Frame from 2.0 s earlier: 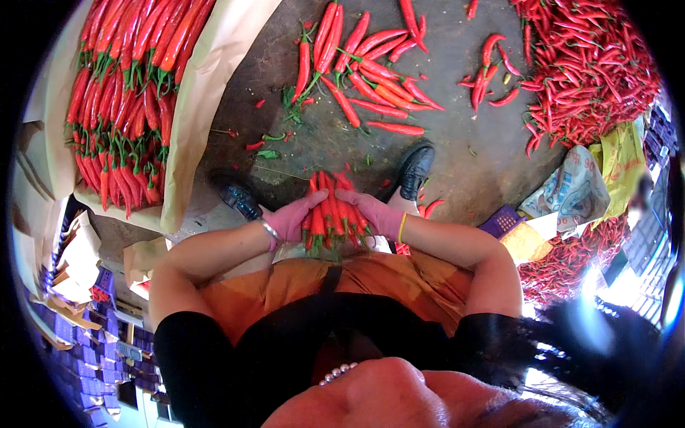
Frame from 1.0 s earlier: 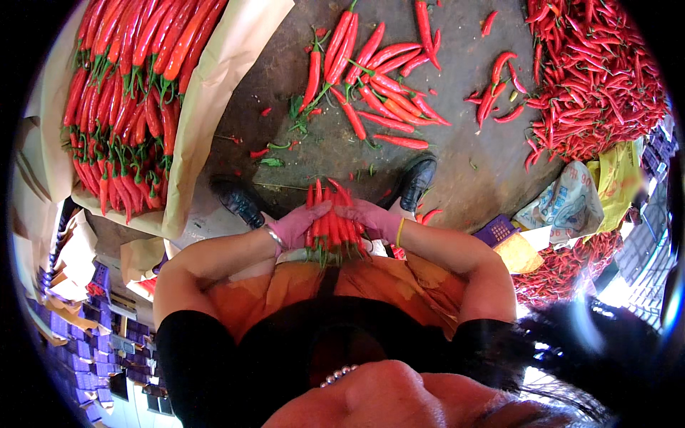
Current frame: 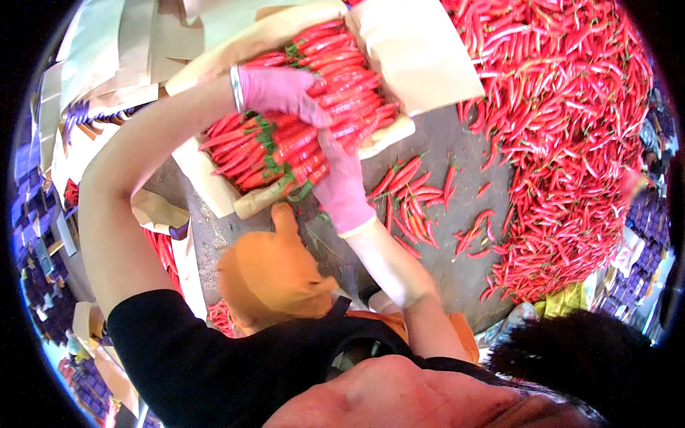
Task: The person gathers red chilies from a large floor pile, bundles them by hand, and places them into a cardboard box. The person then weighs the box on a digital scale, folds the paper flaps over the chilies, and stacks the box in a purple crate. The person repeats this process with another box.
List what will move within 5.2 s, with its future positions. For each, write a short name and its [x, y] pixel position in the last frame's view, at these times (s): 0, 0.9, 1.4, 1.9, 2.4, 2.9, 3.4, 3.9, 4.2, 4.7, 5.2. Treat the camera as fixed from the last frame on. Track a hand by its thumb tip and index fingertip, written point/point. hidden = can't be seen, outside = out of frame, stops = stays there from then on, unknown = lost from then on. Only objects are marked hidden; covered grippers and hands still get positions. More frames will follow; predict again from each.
bunch of red chilies: [326, 123] [291, 105] hidden hidden hidden hidden hidden hidden hidden hidden hidden
bunch of red chilies: [405, 177] [405, 177] [405, 177] [405, 177] [405, 177] [408, 181] [406, 172] [383, 199] [339, 201] [307, 142] [304, 146]
left hand: [325, 127]/[340, 111] [269, 98]/[271, 76] [331, 235]/[342, 220] [370, 181]/[379, 179] [365, 179]/[367, 173] [384, 167]/[389, 168] [406, 169]/[406, 167] [382, 191]/[382, 180] [341, 199]/[344, 188] [307, 150]/[313, 122] [261, 175]/[239, 152]
right hand: [327, 134]/[327, 115] [301, 136]/[294, 127] [442, 207]/[442, 199] [404, 222]/[405, 217] [451, 191]/[448, 177] [440, 207]/[444, 194] [410, 180]/[415, 171] [386, 206]/[377, 184] [342, 207]/[330, 185] [295, 179]/[296, 178] [329, 144]/[331, 131]

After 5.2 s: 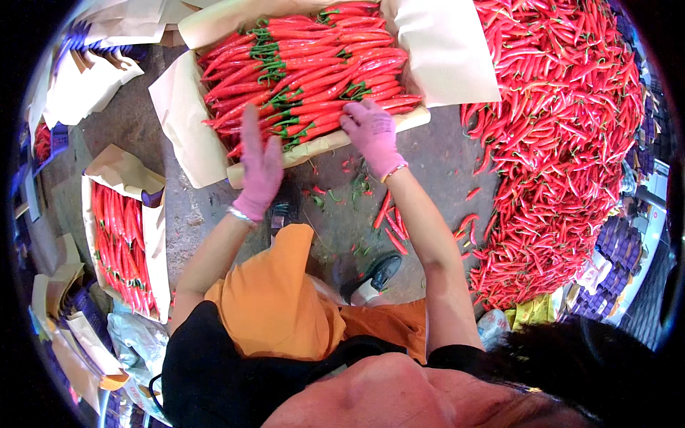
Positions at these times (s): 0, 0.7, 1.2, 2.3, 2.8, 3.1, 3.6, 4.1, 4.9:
left hand: [272, 137]/[253, 107] [277, 137]/[258, 106] [277, 136]/[259, 104] [211, 137]/[207, 133] [227, 143]/[221, 138] [238, 150]/[232, 150] [235, 149]/[231, 147] [224, 120]/[219, 116] [203, 125]/[203, 116]
right hand: [345, 120]/[350, 108] [340, 94]/[338, 88] [338, 115]/[340, 113] [324, 105]/[318, 90] [326, 106]/[320, 90] [296, 131]/[294, 125] [269, 144]/[272, 142] [254, 105]/[259, 101] [407, 55]/[407, 52]

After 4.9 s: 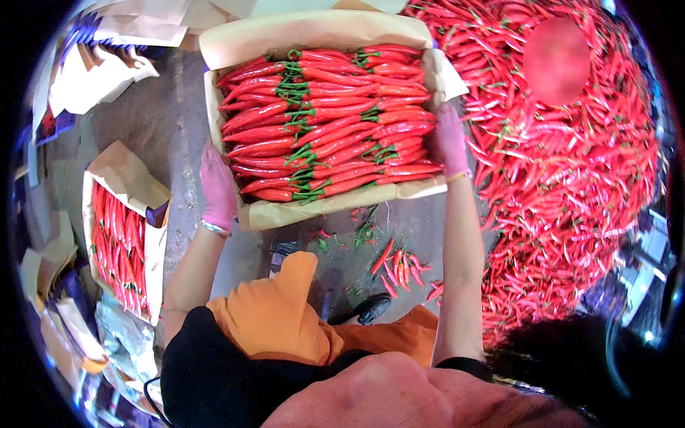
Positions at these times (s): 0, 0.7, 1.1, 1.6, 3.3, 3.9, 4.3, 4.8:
paper-lined crate of red chilies: [330, 123] [328, 157] [217, 388] hidden hidden hidden hidden hidden
left hand: [216, 153]/[217, 139] [215, 180]/[214, 171] [172, 405]/[169, 391] unknown
right hand: [437, 114]/[437, 108] [457, 149]/[455, 145] [598, 275]/[567, 297] unknown

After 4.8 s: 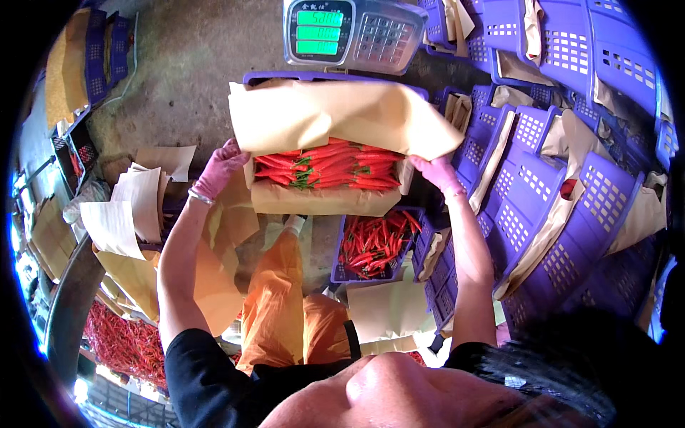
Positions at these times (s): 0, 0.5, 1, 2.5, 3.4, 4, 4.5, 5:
single red chili: hidden hidden hidden hidden hidden hidden [412, 124] [407, 183]
left hand: [241, 155]/[246, 148] [213, 132]/[214, 126] [248, 264]/[252, 258] [342, 169]/[342, 134] [346, 171]/[346, 137] [385, 157]/[388, 127] [389, 147]/[391, 118] [391, 186]/[393, 166]
right hand: [414, 158]/[416, 140] [454, 127]/[461, 108] [392, 231]/[395, 220] [382, 177]/[381, 169] [391, 236]/[394, 225] [419, 133]/[419, 132] [424, 127]/[425, 126] [424, 202]/[427, 196]

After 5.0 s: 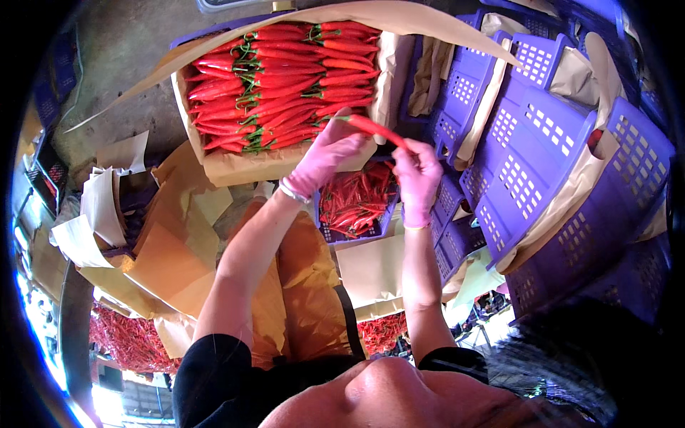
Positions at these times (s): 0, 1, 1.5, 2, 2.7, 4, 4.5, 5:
single red chili: [377, 129] [308, 189] hidden hidden hidden hidden hidden hidden
small handful of red chilies: hidden hidden hidden hidden hidden [220, 101] [249, 115] [277, 185]
left hand: [354, 136]/[356, 111] [300, 193]/[308, 186] [306, 214]/[290, 206] [261, 293]/[259, 293] [258, 288]/[254, 282] [284, 280]/[273, 270] stops
right hand: [401, 150]/[404, 143] [316, 184]/[313, 168] [291, 230]/[287, 216] [303, 225]/[298, 206] [319, 151]/[319, 136] [211, 69]/[206, 56] [223, 86]/[227, 81] [268, 153]/[258, 140]

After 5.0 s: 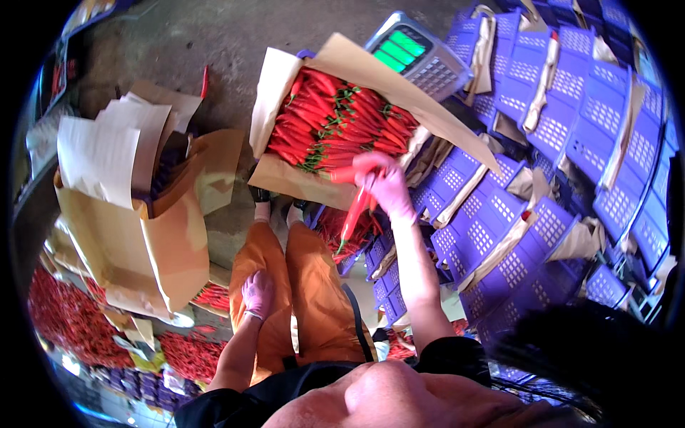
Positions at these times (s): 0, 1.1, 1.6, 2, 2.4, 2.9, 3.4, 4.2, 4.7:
single red chili: [205, 82] [205, 82] [208, 70] [240, 92] [351, 131] [302, 68] [302, 70] [321, 86] [316, 83]
single red chili: hidden [299, 85] [359, 233] hidden hidden hidden hidden hidden hidden
left hand: [270, 281]/[261, 271] [216, 107]/[215, 108] [209, 82]/[199, 86] [218, 116]/[216, 117] [312, 174]/[308, 166] [299, 106]/[305, 97] [292, 98]/[297, 85] [303, 96]/[300, 92] [239, 140]/[244, 139]
right hand: [357, 175]/[356, 165] [293, 93]/[300, 96] [356, 246]/[359, 235] [340, 258]/[344, 250] [320, 182]/[319, 169] [312, 84]/[311, 75] [323, 87]/[325, 85] [343, 86]/[343, 84] [335, 83]/[339, 81]

